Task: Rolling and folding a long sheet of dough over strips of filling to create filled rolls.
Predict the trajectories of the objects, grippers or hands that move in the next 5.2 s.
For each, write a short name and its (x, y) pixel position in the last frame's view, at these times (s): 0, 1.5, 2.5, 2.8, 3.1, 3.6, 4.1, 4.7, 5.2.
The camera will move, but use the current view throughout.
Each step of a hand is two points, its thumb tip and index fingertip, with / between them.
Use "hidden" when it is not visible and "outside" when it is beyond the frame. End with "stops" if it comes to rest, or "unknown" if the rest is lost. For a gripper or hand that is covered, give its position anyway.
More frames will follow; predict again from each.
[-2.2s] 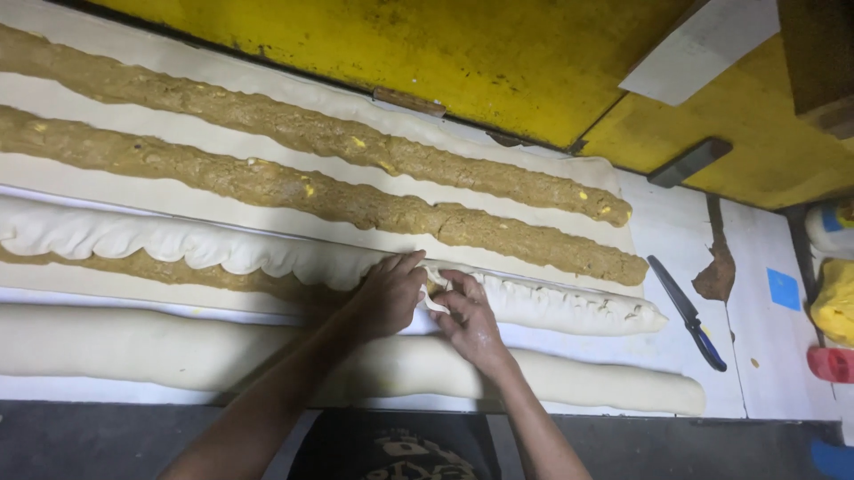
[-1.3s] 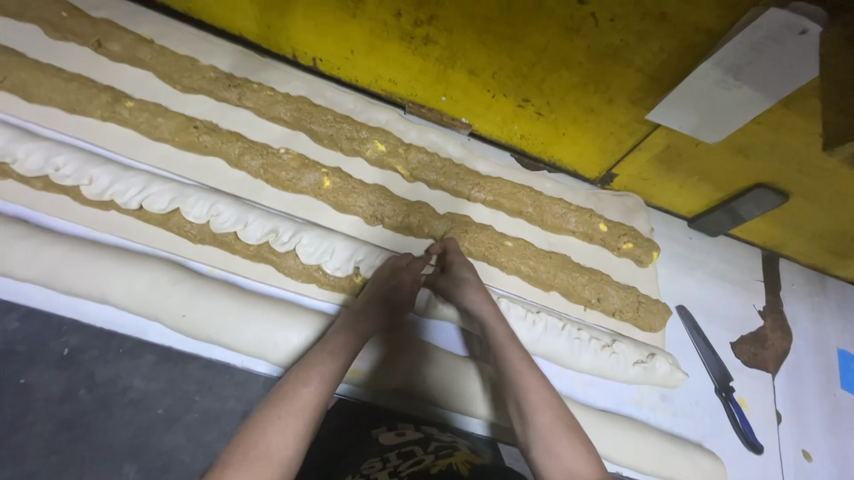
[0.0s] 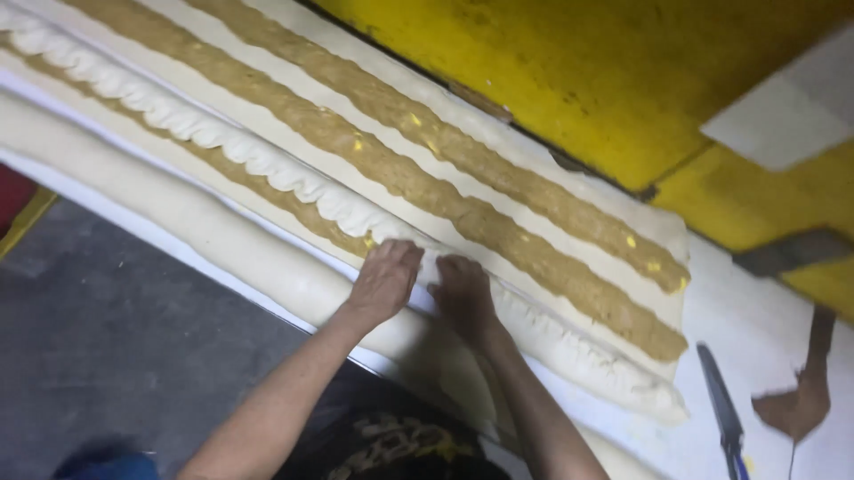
long pleated dough strip with filling: (340, 224) (284, 194) (295, 192) (301, 194) (298, 197) (302, 195) (289, 194) (252, 171) (248, 168)
left hand: (419, 265)/(424, 255) (330, 261)/(329, 253) (364, 216)/(365, 207) (367, 233)/(387, 221) (370, 224)/(373, 230) (381, 217)/(382, 207) (362, 229)/(373, 219) (289, 223)/(301, 224) (289, 221)/(291, 217)
right hand: (434, 286)/(441, 262) (346, 266)/(353, 260) (376, 234)/(379, 227) (418, 227)/(429, 222) (373, 256)/(382, 248) (399, 233)/(399, 231) (372, 246)/(388, 222) (310, 254)/(313, 235) (300, 248)/(307, 227)

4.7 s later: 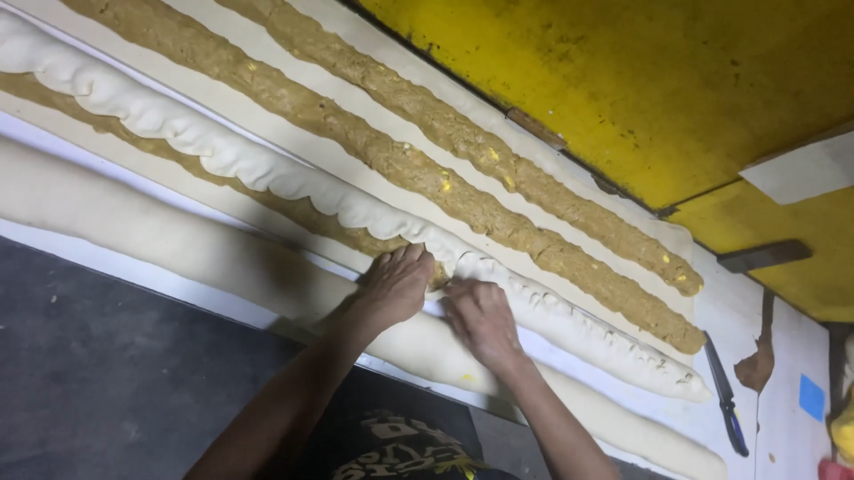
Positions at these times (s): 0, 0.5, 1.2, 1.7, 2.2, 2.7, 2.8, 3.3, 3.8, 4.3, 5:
long pleated dough strip with filling: (360, 224) (360, 223) (352, 218) (365, 226) (378, 224) (401, 234) (382, 239) (315, 208) (313, 200) (301, 191) (330, 197)
left hand: (417, 282)/(423, 279) (416, 279)/(418, 275) (437, 244)/(435, 238) (448, 246)/(445, 238) (462, 253)/(450, 248) (463, 278)/(455, 252) (446, 282)/(442, 251) (355, 276)/(355, 265) (360, 270)/(362, 258) (376, 221)/(380, 215) (402, 231)/(406, 226)
right hand: (444, 312)/(445, 292) (431, 306)/(442, 286) (445, 256)/(453, 253) (464, 252)/(463, 249) (465, 253)/(465, 250) (459, 303)/(462, 262) (453, 296)/(456, 258) (395, 282)/(402, 250) (369, 287)/(379, 262) (391, 243)/(398, 243) (419, 230)/(422, 226)

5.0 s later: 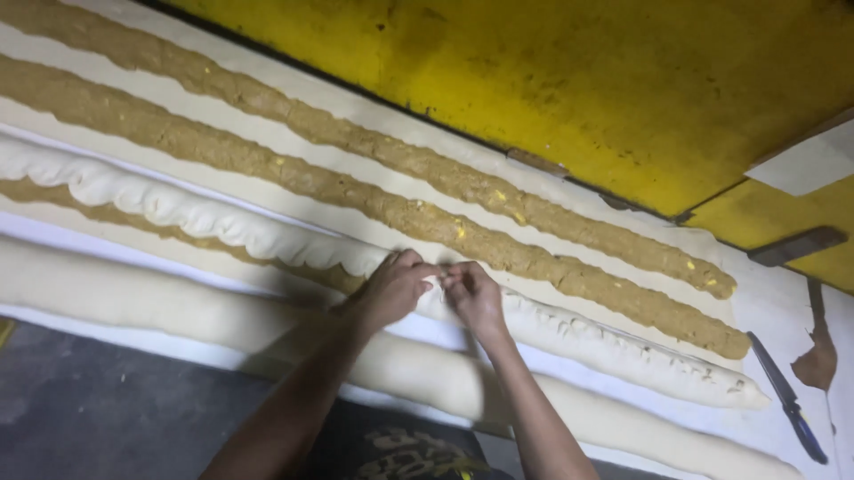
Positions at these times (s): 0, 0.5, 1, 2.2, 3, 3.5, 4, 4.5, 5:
long pleated dough strip with filling: (360, 264) (353, 267) (344, 260) (306, 258) (294, 248) (304, 249) (337, 256) (264, 246) (254, 248)
left hand: (429, 285)/(432, 279) (422, 275)/(416, 266) (408, 301)/(421, 277) (346, 314)/(342, 304) (362, 252)/(355, 243) (376, 253)/(361, 250) (381, 299)/(380, 276) (269, 293)/(275, 280) (289, 293)/(290, 283)
right hand: (444, 281)/(446, 277) (433, 282)/(437, 278) (424, 328)/(428, 282) (353, 316)/(359, 303) (381, 272)/(400, 262) (390, 264)/(389, 261) (380, 310)/(385, 274) (328, 278)/(347, 256) (307, 292)/(303, 276)

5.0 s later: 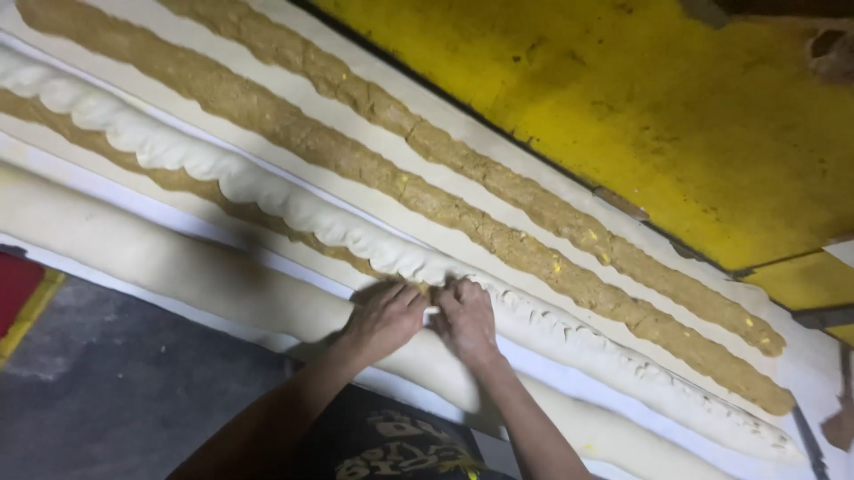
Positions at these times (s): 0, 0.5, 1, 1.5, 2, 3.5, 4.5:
long pleated dough strip with filling: (390, 261) (399, 258) (386, 244) (402, 260) (391, 251) (344, 236) (371, 244)
left hand: (421, 309)/(422, 300) (414, 310)/(415, 303) (431, 255)/(426, 240) (448, 278)/(449, 275) (448, 255)/(441, 253) (350, 279)/(355, 275) (392, 242)/(377, 233)
right hand: (434, 309)/(435, 295) (431, 307)/(437, 302) (439, 277)/(448, 257) (465, 289)/(468, 279) (455, 271)/(459, 266) (366, 290)/(375, 276) (404, 261)/(401, 245)

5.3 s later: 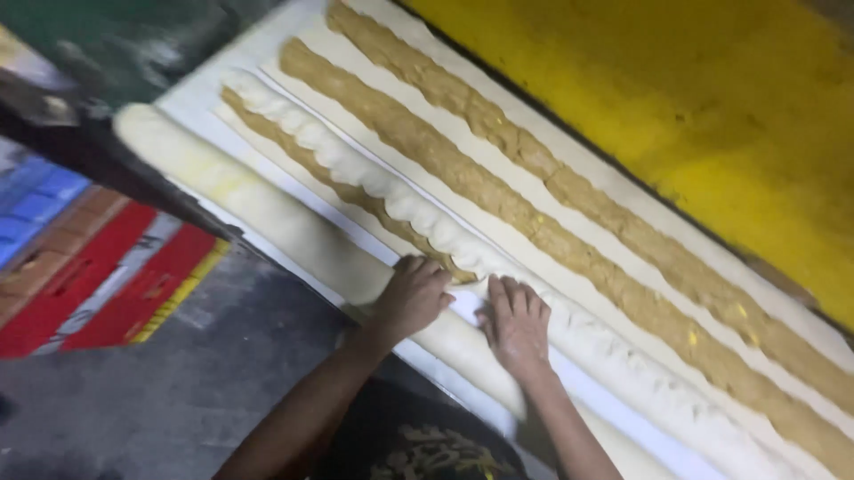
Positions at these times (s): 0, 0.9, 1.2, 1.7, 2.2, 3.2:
long pleated dough strip with filling: (474, 267) (477, 257) (474, 261) (478, 250) (485, 268) (446, 239)
left hand: (449, 302)/(448, 285) (440, 285)/(440, 269) (427, 277)/(427, 276) (463, 235)/(466, 221) (480, 247)/(472, 234) (390, 238)/(399, 232)
right hand: (480, 324)/(492, 282) (456, 287)/(467, 281) (447, 286)/(455, 278) (468, 261)/(493, 242) (486, 258)/(491, 255) (395, 247)/(405, 228)

